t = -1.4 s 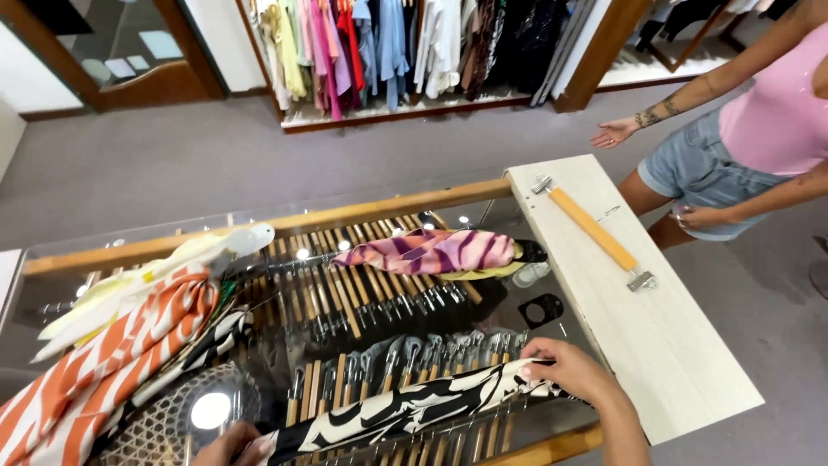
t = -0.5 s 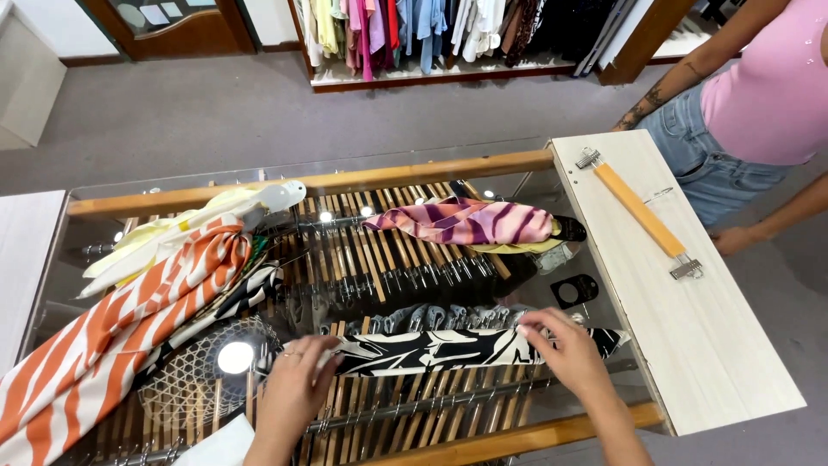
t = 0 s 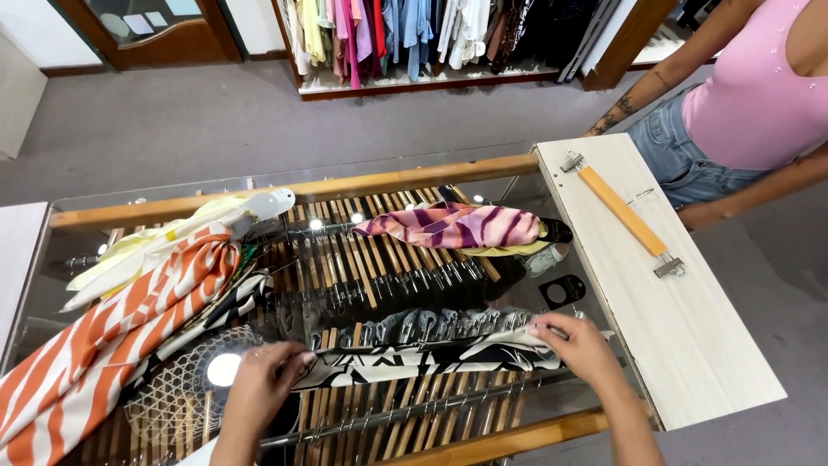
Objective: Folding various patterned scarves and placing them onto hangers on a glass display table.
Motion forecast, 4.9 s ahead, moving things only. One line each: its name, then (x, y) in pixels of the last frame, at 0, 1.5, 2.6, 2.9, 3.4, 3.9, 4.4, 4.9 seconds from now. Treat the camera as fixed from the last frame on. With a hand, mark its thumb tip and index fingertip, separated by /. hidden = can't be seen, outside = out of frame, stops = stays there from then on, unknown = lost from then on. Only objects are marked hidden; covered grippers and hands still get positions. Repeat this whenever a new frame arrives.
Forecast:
black and white patterned scarf: (433, 357) (427, 363) (427, 370) (423, 377) (421, 379) (421, 365) (418, 371) (386, 377)
left hand: (307, 359)/(308, 355) (387, 390)/(365, 344) (284, 350)/(299, 336) (299, 394)/(304, 376) (345, 358)/(339, 343) (340, 414)/(332, 394) (452, 392)/(445, 359) unknown
right hand: (535, 334)/(528, 324) (459, 377)/(456, 338) (545, 309)/(538, 307) (539, 351)/(536, 341) (498, 349)/(494, 332) (519, 384)/(516, 362) (476, 362)/(479, 358) unknown

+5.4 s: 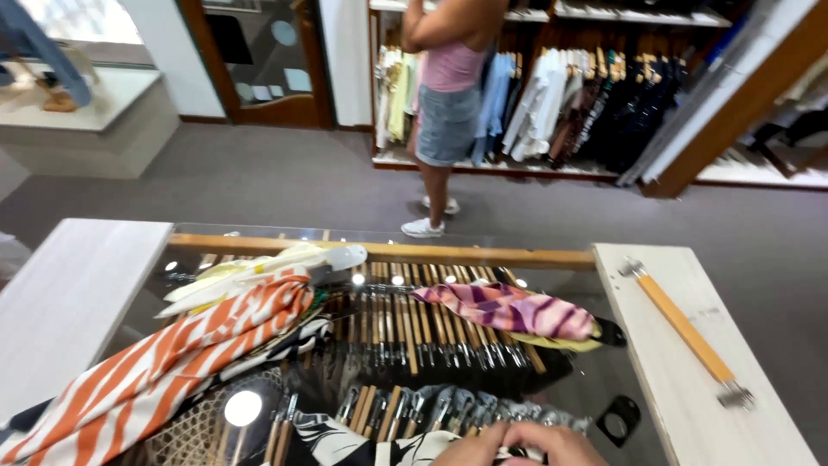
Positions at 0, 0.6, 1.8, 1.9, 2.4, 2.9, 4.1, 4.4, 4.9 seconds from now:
black and white patterned scarf: (388, 448) (440, 441) (434, 442) (429, 445) (476, 418) (439, 441) hidden hidden hidden
black plastic scarf hanger: (618, 419) (612, 414) (587, 427) (581, 430) (552, 443) (527, 414) hidden hidden hidden
left hand: outside/(512, 434) (481, 436)/(477, 459) (477, 433)/(478, 430) (479, 437)/(481, 433) (476, 433)/(479, 417) (484, 436)/(476, 439) unknown
right hand: (504, 461)/(506, 449) (606, 411)/(633, 407) (565, 439)/(602, 430) (560, 441)/(590, 413) (550, 459)/(567, 437) (523, 420)/(524, 407) unknown

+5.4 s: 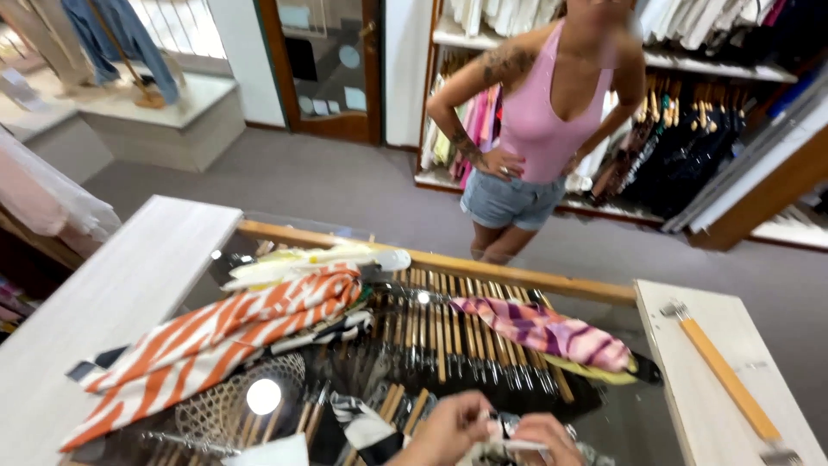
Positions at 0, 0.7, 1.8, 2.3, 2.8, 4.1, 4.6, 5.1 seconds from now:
black and white patterned scarf: (375, 430) (457, 399) (524, 431) (543, 335) (543, 344) stops
black plastic scarf hanger: hidden (490, 456) (650, 372) (654, 358) (643, 356) stops
orange and white striped scarf: (213, 343) (213, 343) (213, 343) (213, 343) (213, 343) hidden (428, 412) (509, 420)
white plastic scarf hanger: (388, 260) (388, 260) (388, 260) (388, 260) (388, 260) hidden hidden (674, 406)
left hand: (497, 419)/(491, 418) (388, 251)/(391, 253) (465, 439)/(473, 436) (474, 317)/(458, 304) (365, 355)/(366, 349) unknown
right hand: (518, 446)/(513, 445) outside (627, 389)/(626, 399) (650, 380)/(662, 386) (508, 407)/(505, 393) unknown

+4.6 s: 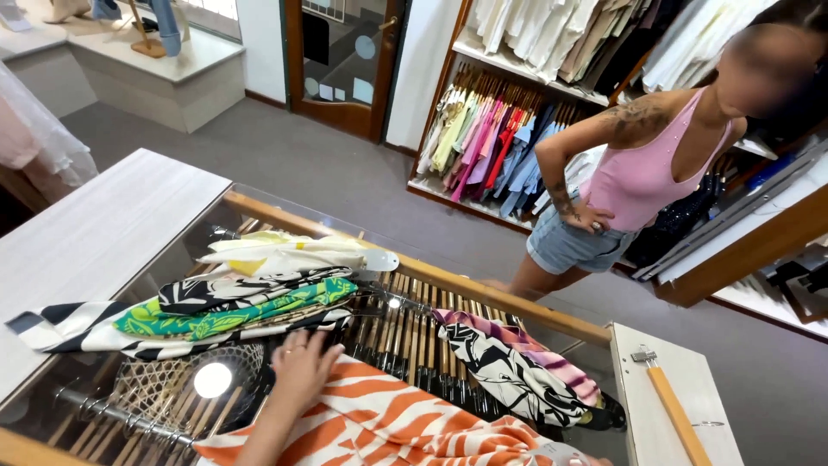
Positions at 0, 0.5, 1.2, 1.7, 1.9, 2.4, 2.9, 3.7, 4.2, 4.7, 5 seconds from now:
orange and white striped scarf: (388, 421) (485, 428) (423, 418) (425, 432) (418, 424) (399, 401) (415, 405) (485, 439) (454, 444) outside (455, 437)
white plastic scarf hanger: hidden (647, 453) (511, 430) (535, 417) (536, 392) (560, 384) (570, 378) (560, 405) stops
left hand: (339, 347)/(325, 332) (305, 442)/(295, 419) (470, 462)/(464, 431) outside/(404, 440) unknown

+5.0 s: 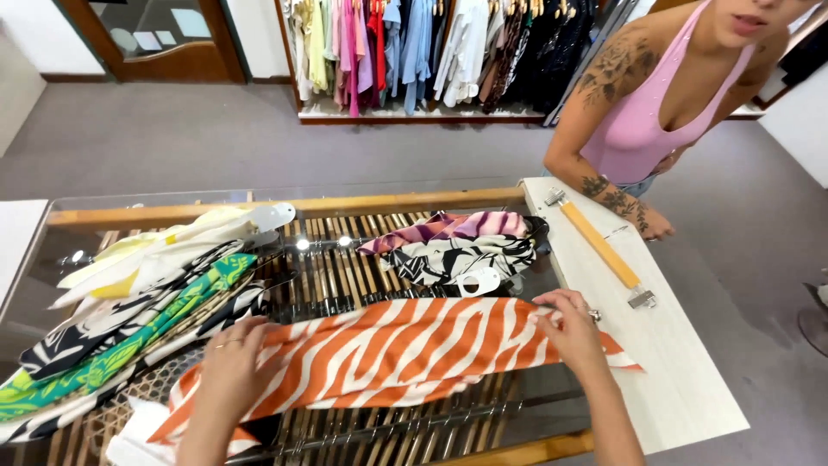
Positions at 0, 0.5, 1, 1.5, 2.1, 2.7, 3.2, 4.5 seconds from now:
orange and white striped scarf: (401, 349) (399, 350) (413, 350) (403, 318) (405, 346) (411, 365) (408, 365) (403, 378)
left hand: (287, 358)/(276, 328) (341, 387)/(342, 358) (306, 333)/(310, 331) (207, 318)/(223, 295) (169, 419)/(172, 407) (163, 412)/(167, 421) (336, 392)/(337, 379) (381, 423)/(386, 410)
right hand: (534, 317)/(535, 304) (474, 364)/(461, 342) (514, 297)/(503, 299) (605, 266)/(580, 251) (599, 360)/(583, 341) (598, 349)/(603, 362) (462, 322)/(458, 312) (431, 425)/(426, 385)

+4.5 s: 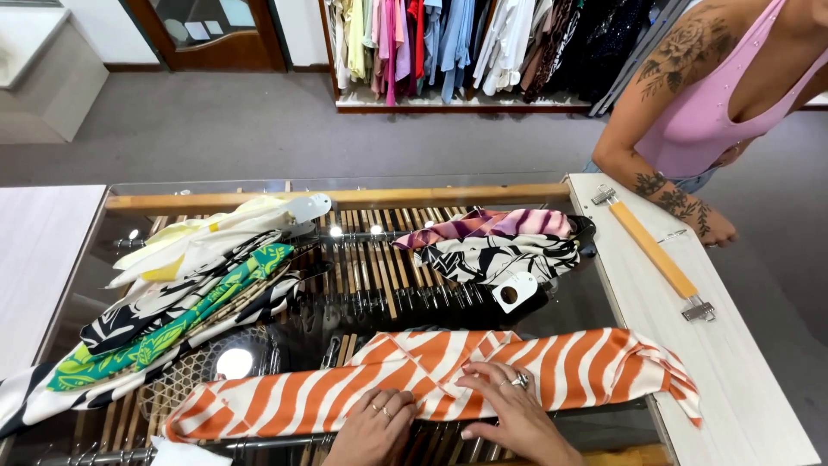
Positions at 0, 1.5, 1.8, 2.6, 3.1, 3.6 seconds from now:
orange and white striped scarf: (433, 378) (434, 361) (454, 363) (465, 331) (454, 355) (465, 371)
left hand: (409, 422)/(414, 410) (398, 347)/(399, 333) (463, 379)/(457, 342) (454, 331)/(461, 338) (474, 374)/(480, 372) (468, 388)/(473, 395)
right hand: (460, 430)/(456, 388) (473, 354)/(475, 340) (472, 355)/(476, 356) (531, 361)/(504, 324) (508, 307)/(443, 320) (487, 385)/(488, 388)

